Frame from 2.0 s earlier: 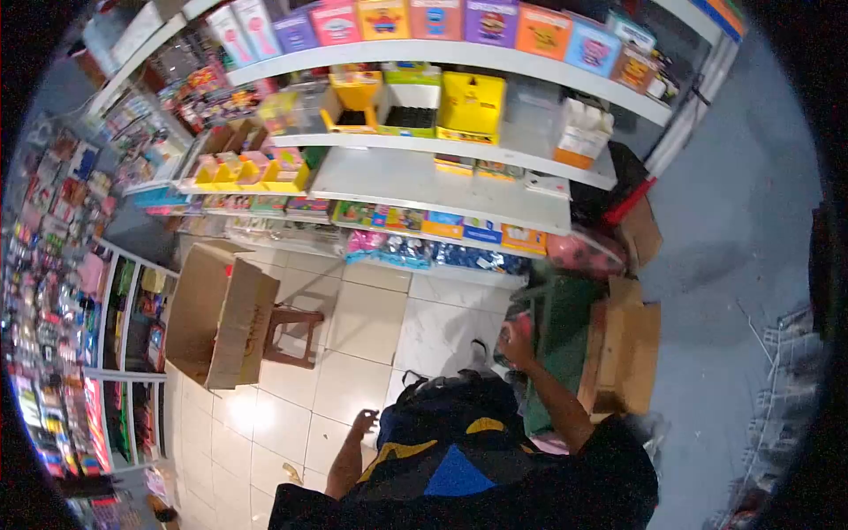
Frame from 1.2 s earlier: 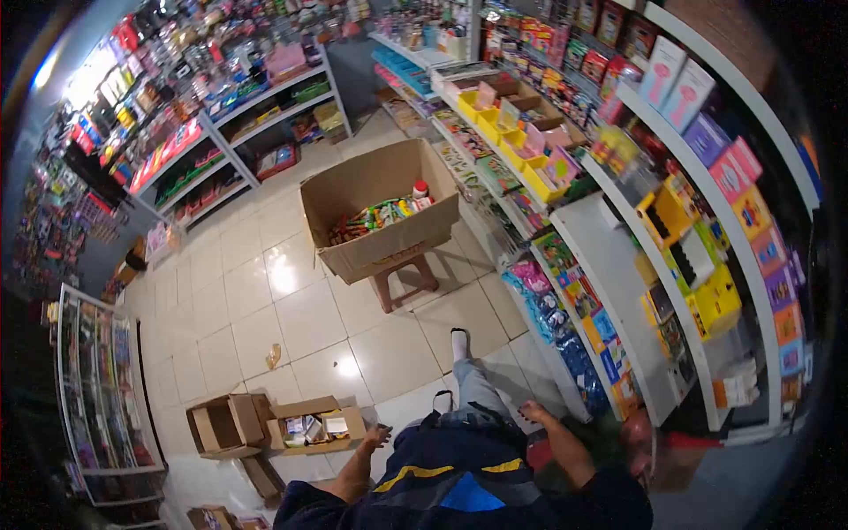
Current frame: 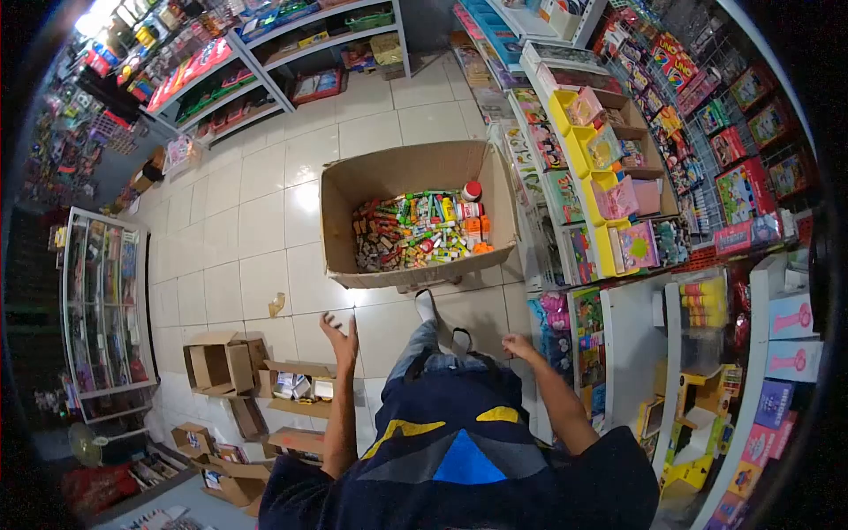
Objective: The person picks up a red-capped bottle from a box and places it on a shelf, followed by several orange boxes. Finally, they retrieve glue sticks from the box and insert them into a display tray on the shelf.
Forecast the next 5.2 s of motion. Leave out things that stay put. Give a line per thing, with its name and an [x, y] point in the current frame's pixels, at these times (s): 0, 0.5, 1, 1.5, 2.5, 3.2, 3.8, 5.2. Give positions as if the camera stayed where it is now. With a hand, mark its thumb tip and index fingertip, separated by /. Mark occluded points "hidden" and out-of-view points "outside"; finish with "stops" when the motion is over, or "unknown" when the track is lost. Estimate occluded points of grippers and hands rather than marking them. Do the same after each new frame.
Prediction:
white bottle with red cap: [470, 209] [470, 209] [466, 209] [466, 204] [432, 201] [447, 251] [512, 374] outside
left hand: [353, 319]/[326, 312] [354, 259]/[325, 254] [351, 253]/[326, 252] [348, 256]/[325, 254] [445, 215]/[432, 182] [450, 260]/[455, 228] [474, 390]/[526, 359] [517, 467]/[526, 455]
right hand: [500, 339]/[500, 339] [466, 239]/[471, 238] [460, 215]/[476, 202] [454, 207]/[477, 192] [440, 193]/[429, 197] [474, 232]/[451, 235] [524, 379]/[530, 369] outside

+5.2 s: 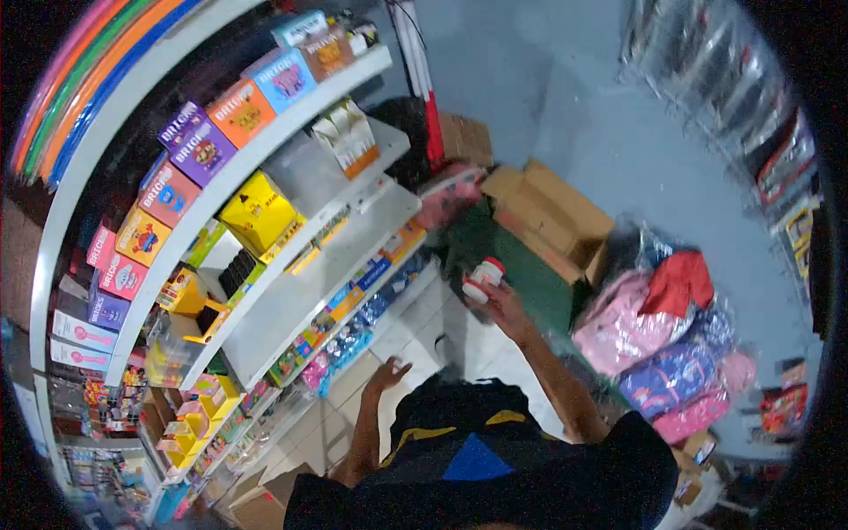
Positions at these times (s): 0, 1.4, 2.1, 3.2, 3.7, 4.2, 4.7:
white bottle with red cap: [484, 280] [377, 125] [370, 124] hidden hidden hidden hidden
left hand: [410, 369]/[399, 361] [424, 386]/[428, 390] [437, 406]/[438, 407] [502, 432]/[504, 433] [470, 482]/[474, 480] [513, 462]/[518, 457] [454, 498]/[460, 494]
right hand: [487, 287]/[481, 276] [385, 143]/[379, 124] [378, 143]/[375, 124] [507, 297]/[512, 297] [370, 385]/[365, 382] [403, 389]/[403, 385] [354, 442]/[356, 439]

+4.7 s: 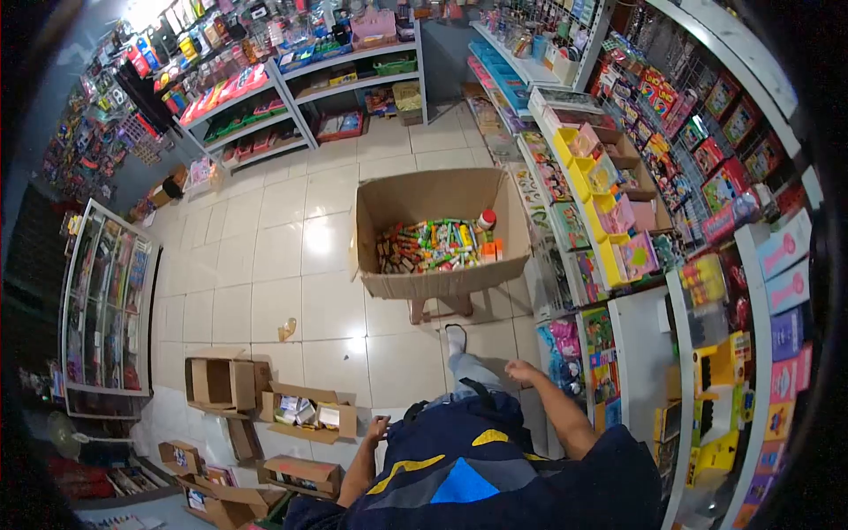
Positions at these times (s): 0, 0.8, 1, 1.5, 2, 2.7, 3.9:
white bottle with red cap: [486, 221] [486, 221] [486, 221] [484, 218] [479, 221] [489, 216] [554, 391]
left hand: [391, 417]/[387, 416] [395, 363]/[392, 370] [389, 375]/[385, 382] [395, 388]/[393, 395] [387, 358]/[386, 364] [366, 358]/[370, 363] [413, 340]/[413, 342]
right hand: [505, 368]/[505, 370] [482, 224]/[481, 228] [480, 227]/[492, 219] [480, 220]/[489, 209] [474, 222]/[484, 210] [505, 203]/[491, 203] [562, 396]/[556, 387]

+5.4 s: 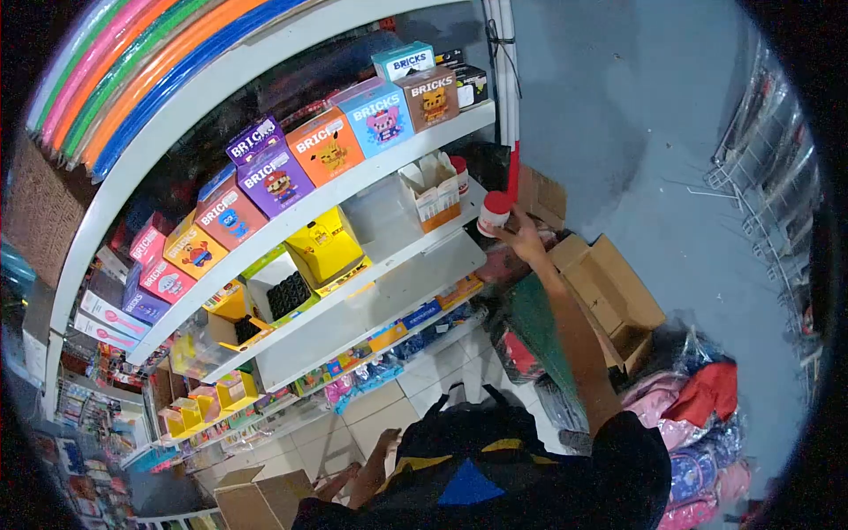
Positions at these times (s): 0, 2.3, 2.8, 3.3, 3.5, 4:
white bottle with red cap: [494, 213] [466, 189] [464, 189] [464, 187] [464, 187] hidden
right hand: [491, 230]/[501, 203] [474, 211]/[476, 185] [474, 211]/[477, 182] [483, 219]/[488, 200] [482, 288]/[481, 283] [499, 361]/[501, 362]

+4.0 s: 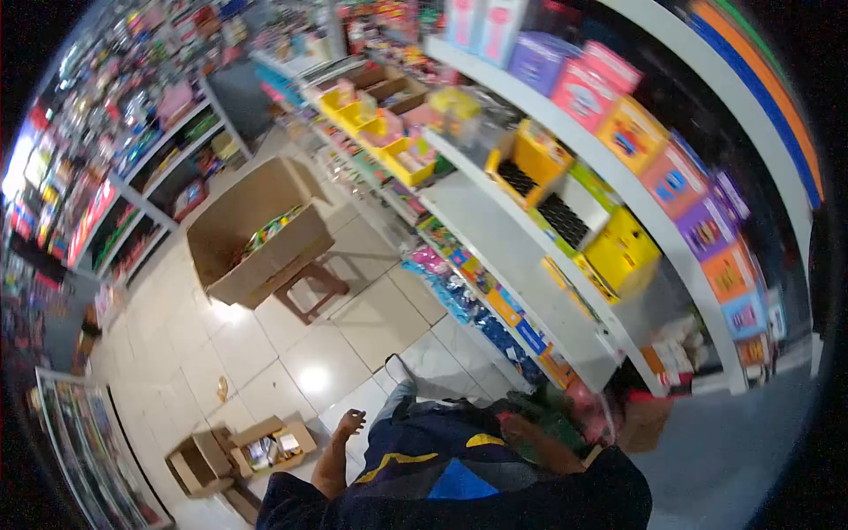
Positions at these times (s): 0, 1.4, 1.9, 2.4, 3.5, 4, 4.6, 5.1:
small orange and white box: hidden [316, 235] [315, 236] [314, 236] [306, 235] [264, 209] [248, 221] [284, 259]
small orange and white box: hidden [313, 232] [312, 233] [310, 235] [302, 235] [262, 217] [241, 220] [273, 251]
left hand: [366, 411]/[362, 413] [275, 350]/[278, 358] [264, 347]/[269, 355] [270, 359]/[275, 368] [270, 359]/[276, 367] [211, 273]/[205, 267] [240, 230]/[242, 223] [267, 260]/[275, 257]
right hand: [501, 425]/[499, 426] [354, 276]/[360, 277] [279, 215]/[275, 216] [314, 231]/[313, 231] [304, 232]/[303, 231] [265, 211]/[265, 207] [241, 211]/[251, 205] [281, 259]/[294, 242]

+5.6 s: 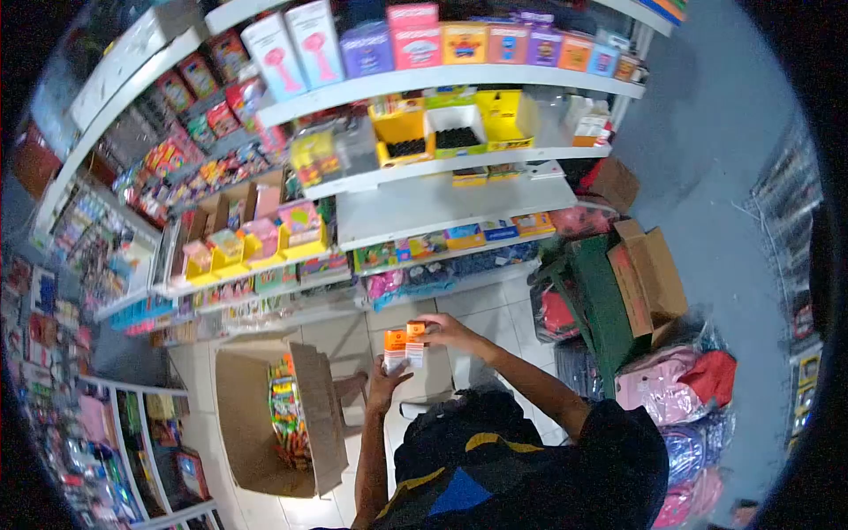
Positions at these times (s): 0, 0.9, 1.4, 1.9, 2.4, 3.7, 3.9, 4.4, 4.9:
small orange and white box: [416, 342] [615, 124] [562, 99] [550, 103] [566, 89] stops
small orange and white box: [395, 350] [509, 258] [496, 243] [492, 242] [513, 216] [552, 106] [546, 109] stops
left hand: [403, 365]/[397, 355] [524, 271]/[513, 265] [512, 255]/[501, 250] [510, 251]/[500, 247] [533, 228]/[520, 219] [561, 138]/[552, 118] stops
right hand: [417, 341]/[412, 325] [605, 139]/[608, 124] [556, 108]/[552, 94] [543, 108]/[538, 91] [558, 113]/[558, 89] [555, 112]/[553, 95] [549, 117]/[546, 100] [547, 116]/[547, 98] [551, 116]/[552, 94]

